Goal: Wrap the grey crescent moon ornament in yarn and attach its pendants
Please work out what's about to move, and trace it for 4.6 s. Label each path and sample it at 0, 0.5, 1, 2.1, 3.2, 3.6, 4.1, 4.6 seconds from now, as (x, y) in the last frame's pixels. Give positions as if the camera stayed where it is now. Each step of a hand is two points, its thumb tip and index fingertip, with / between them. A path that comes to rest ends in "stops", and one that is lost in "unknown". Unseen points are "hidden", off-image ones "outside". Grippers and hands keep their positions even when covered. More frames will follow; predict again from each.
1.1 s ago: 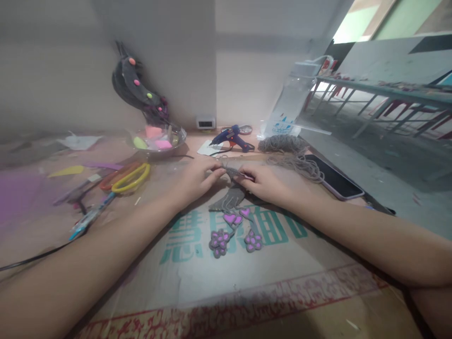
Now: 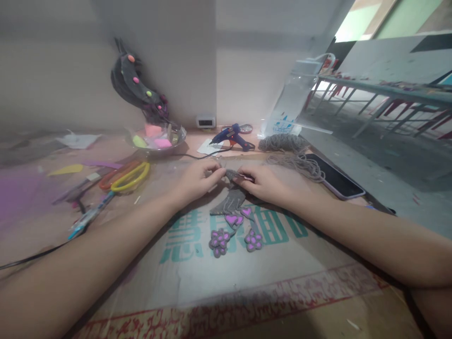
left hand: (226, 170)/(219, 180) (226, 171)/(221, 181) (224, 170)/(221, 182) (224, 171)/(225, 168) (223, 170)/(222, 170) (224, 171)/(222, 172) (224, 172)/(221, 175) (227, 172)/(221, 180)

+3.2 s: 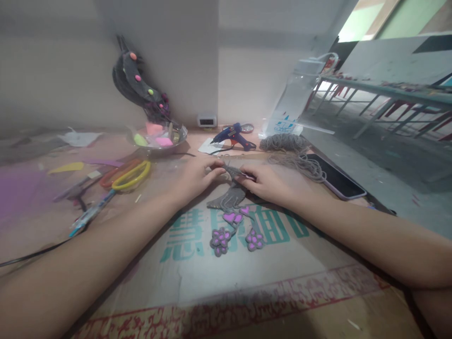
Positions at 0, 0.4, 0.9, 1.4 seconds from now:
left hand: (224, 170)/(224, 170) (225, 170)/(224, 172) (225, 171)/(222, 174) (228, 171)/(222, 179)

